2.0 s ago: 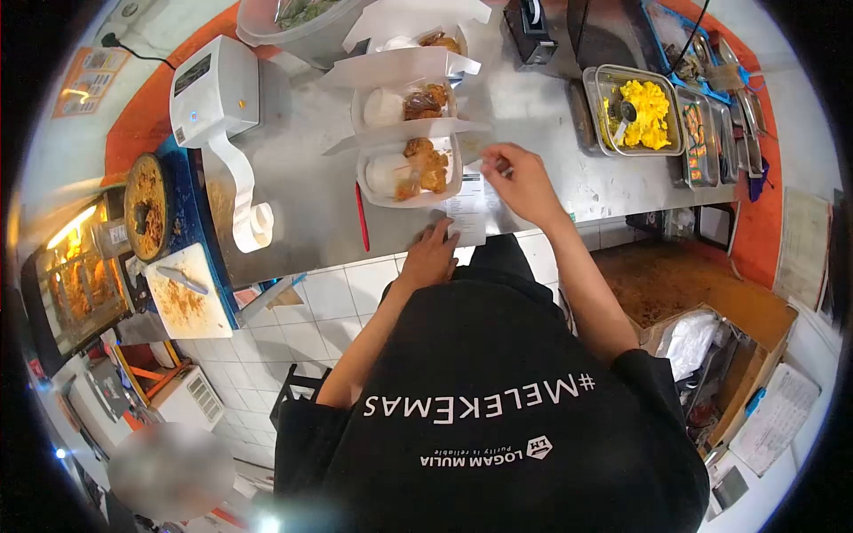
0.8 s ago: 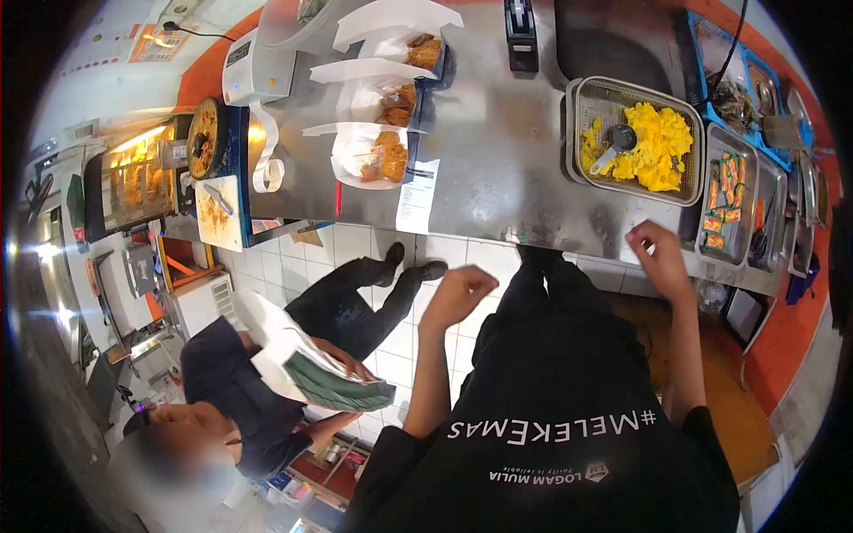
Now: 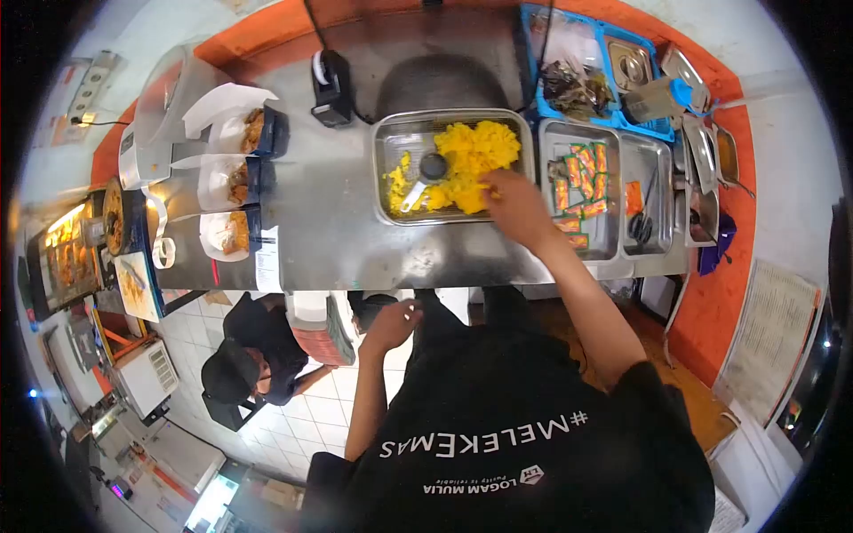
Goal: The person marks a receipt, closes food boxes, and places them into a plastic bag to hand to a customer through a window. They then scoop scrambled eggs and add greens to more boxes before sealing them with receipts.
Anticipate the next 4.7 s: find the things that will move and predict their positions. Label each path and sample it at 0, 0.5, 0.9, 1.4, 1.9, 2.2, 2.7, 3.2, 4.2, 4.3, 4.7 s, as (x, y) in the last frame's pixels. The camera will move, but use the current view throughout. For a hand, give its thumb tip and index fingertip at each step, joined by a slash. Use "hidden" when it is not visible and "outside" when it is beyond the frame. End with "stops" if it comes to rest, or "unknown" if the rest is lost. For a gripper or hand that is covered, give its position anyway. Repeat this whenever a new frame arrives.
small metal ladle: (428, 173) (428, 173) (428, 173) (428, 173) (421, 153) (476, 166) (453, 200) (451, 181) (427, 151) (376, 168) (242, 224)
scoop of scrambled eggs: hidden hidden hidden hidden hidden hidden hidden hidden (411, 151) (362, 169) (242, 225)
left hand: (420, 315)/(418, 304) (429, 364)/(425, 356) (447, 372)/(442, 367) (454, 375)/(450, 369) (432, 359)/(424, 348) (399, 258)/(386, 241) (392, 217)/(383, 210) (395, 221)/(386, 214) (308, 276)/(309, 267) (289, 289)/(291, 280) (233, 319)/(238, 313)
right hand: (489, 193)/(487, 182) (626, 138)/(624, 133) (575, 173)/(577, 153) (561, 167)/(561, 150) (415, 189)/(410, 186) (485, 185)/(482, 177) (450, 213)/(447, 206) (453, 200)/(451, 192) (440, 148)/(435, 143) (378, 163)/(372, 158) (235, 223)/(239, 220)

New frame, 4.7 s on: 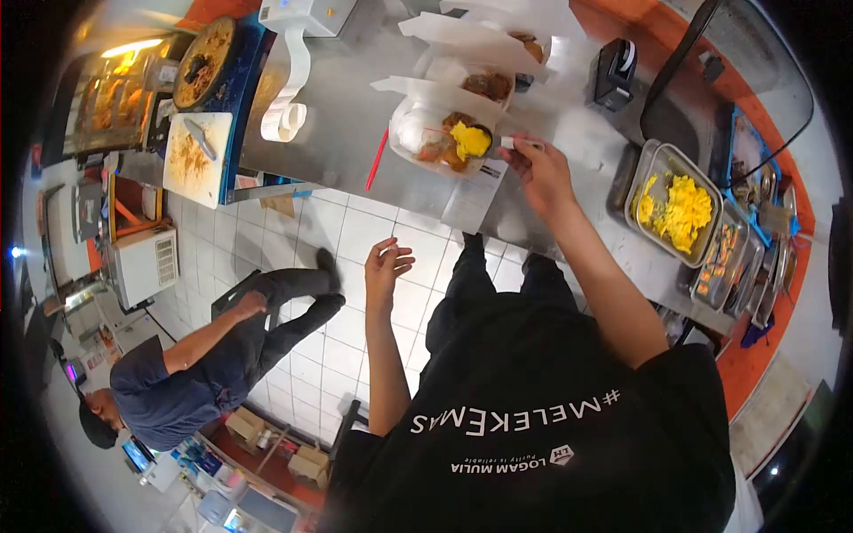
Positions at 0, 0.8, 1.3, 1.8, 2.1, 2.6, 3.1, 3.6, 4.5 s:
small metal ladle: (488, 140) (508, 127) (538, 75) (498, 80) (552, 90) (703, 215) (676, 209) (653, 216) (619, 98)
scoop of scrambled eggs: (468, 140) (488, 120) (522, 75) (490, 105) (495, 95) stops
left hand: (396, 246)/(397, 239) (394, 225)/(398, 221) (384, 237)/(386, 235) (381, 267)/(381, 264) (421, 261)/(422, 257) (632, 231)/(634, 198) (638, 225)/(637, 198) (637, 224)/(635, 198) (520, 59)/(533, 37)
right hand: (520, 140)/(516, 138) (551, 120)/(539, 118) (572, 82)/(563, 80) (520, 100)/(511, 89) (587, 113)/(581, 103) (696, 230)/(699, 220) (676, 229)/(676, 220) (664, 237)/(661, 228) (653, 113)/(645, 106)

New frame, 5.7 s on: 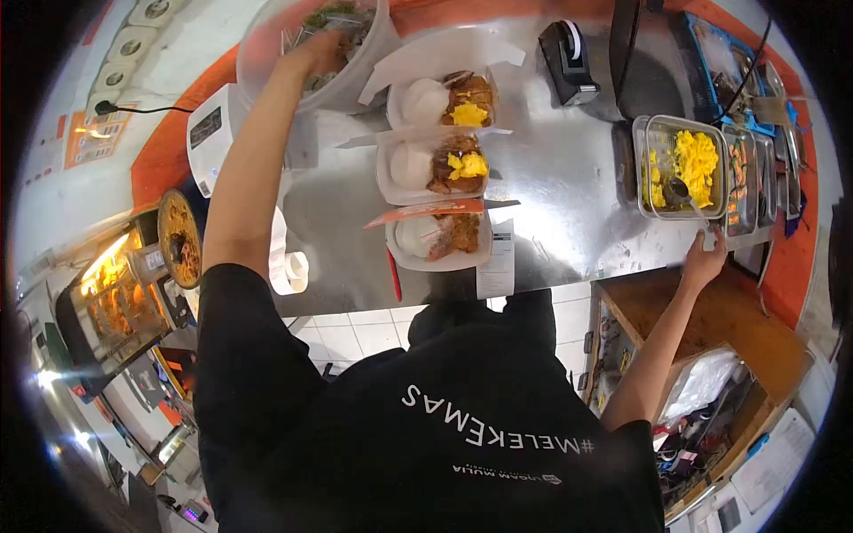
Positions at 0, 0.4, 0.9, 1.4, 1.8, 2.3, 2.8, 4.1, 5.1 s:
plastic packet of greens: hidden hidden hidden hidden hidden (263, 86) (267, 78) (389, 171) (391, 167)
plastic packet of greens: hidden hidden hidden hidden hidden hidden (271, 36) (456, 95) (456, 95)
left hand: (340, 64)/(346, 49) (330, 34)/(319, 36) (282, 7)/(282, 10) (322, 20)/(315, 20) (285, 30)/(279, 26) (255, 55)/(250, 57) (275, 52)/(256, 62) (386, 139)/(370, 116) (332, 241)/(322, 238)
right hand: (702, 229)/(715, 227) (659, 289)/(665, 279) (648, 293)/(651, 284) (634, 321)/(633, 315) (625, 319)/(625, 314) (625, 310)/(622, 303) (627, 311)/(626, 304) (620, 306)/(618, 297) (565, 304)/(565, 297)

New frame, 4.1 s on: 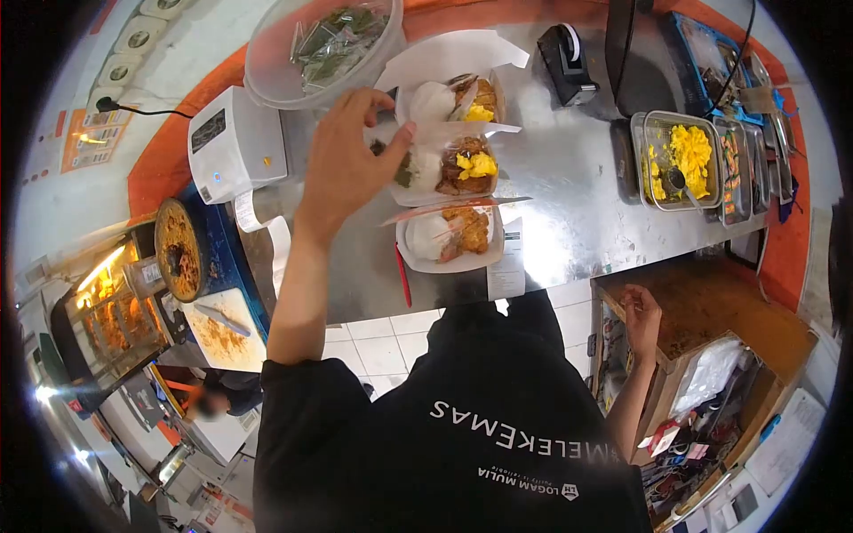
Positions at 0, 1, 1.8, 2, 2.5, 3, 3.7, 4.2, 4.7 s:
red pen: (403, 276) (403, 276) (403, 276) (403, 276) (403, 276) (401, 276) (399, 275) (391, 324) (519, 322)
plastic packet of greens: hidden hidden hidden hidden (316, 57) (421, 251) (429, 204) stops
left hand: (409, 129)/(392, 107) (343, 243)/(332, 240) (241, 106)/(227, 94) (318, 90)/(313, 75) (320, 59)/(303, 45) (398, 274)/(399, 257) (392, 287)/(381, 283) (405, 333)/(398, 333) (473, 318)/(462, 312)
right hand: (630, 297)/(628, 288) (578, 298)/(577, 291) (562, 302)/(561, 293) (575, 312)/(574, 304) (587, 333)/(587, 326) (571, 308)/(569, 302) (501, 314)/(498, 307) (489, 336)/(476, 318) (505, 325)/(504, 314)

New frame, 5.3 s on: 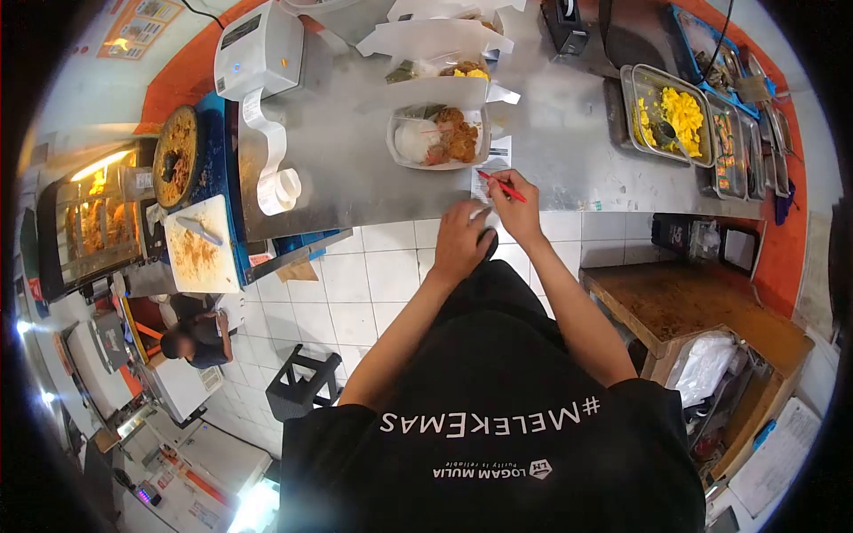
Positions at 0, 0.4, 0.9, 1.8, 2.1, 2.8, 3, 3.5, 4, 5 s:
red pen: (503, 187) (506, 188) (504, 202) (536, 196) (533, 175) (525, 128) stops
orange-lidded food box: (439, 136) (439, 136) (439, 136) (439, 136) (441, 132) (442, 131) (439, 135) (443, 138) (445, 132) (403, 130)
strip of printed receipt labels: (273, 156) (273, 156) (273, 156) (273, 156) (273, 156) (273, 156) (273, 156) (273, 156) (273, 156) (263, 170)
left hand: (490, 233)/(484, 212) (486, 242)/(490, 216) (479, 245)/(484, 220) (462, 225)/(465, 202) (400, 123)/(388, 84) (412, 149)/(399, 111) (415, 156)/(396, 114) (409, 172)/(411, 137) (428, 153)/(427, 129) (225, 158)/(226, 150)
right hand: (492, 181)/(492, 180) (495, 184)/(493, 185) (496, 195)/(494, 196) (526, 189)/(531, 175) (490, 124)/(494, 74) (459, 137)/(472, 105) (456, 154)/(475, 112) (470, 163)/(463, 128) (485, 154)/(474, 132) (248, 186)/(252, 171)

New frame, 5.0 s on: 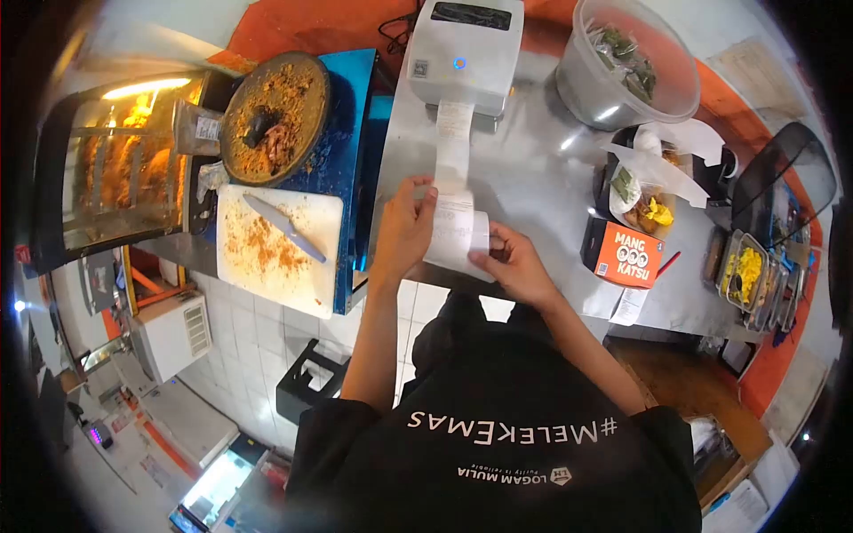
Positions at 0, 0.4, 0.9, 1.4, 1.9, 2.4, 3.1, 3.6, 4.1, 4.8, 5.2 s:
strip of printed receipt labels: (454, 217) (462, 216) (471, 209) (479, 212) (483, 213) (485, 212) (482, 203) (482, 203) (476, 213) (478, 231) (510, 247)
left hand: (438, 196)/(432, 180) (459, 238)/(466, 190) (455, 200)/(454, 146) (446, 196)/(446, 142) (445, 192)/(445, 141) (441, 186)/(441, 138) (436, 191)/(423, 131) (440, 198)/(428, 137) (438, 197)/(430, 139) (519, 314)/(532, 297) (540, 323)/(548, 307)
right hand: (473, 255)/(470, 230) (509, 228)/(520, 196) (476, 272)/(477, 234) (480, 280)/(481, 248) (486, 280)/(488, 256) (486, 277)/(487, 257) (493, 262)/(491, 255) (493, 270)/(491, 262) (491, 297)/(491, 271) (515, 300)/(516, 284) (546, 321)/(570, 279)

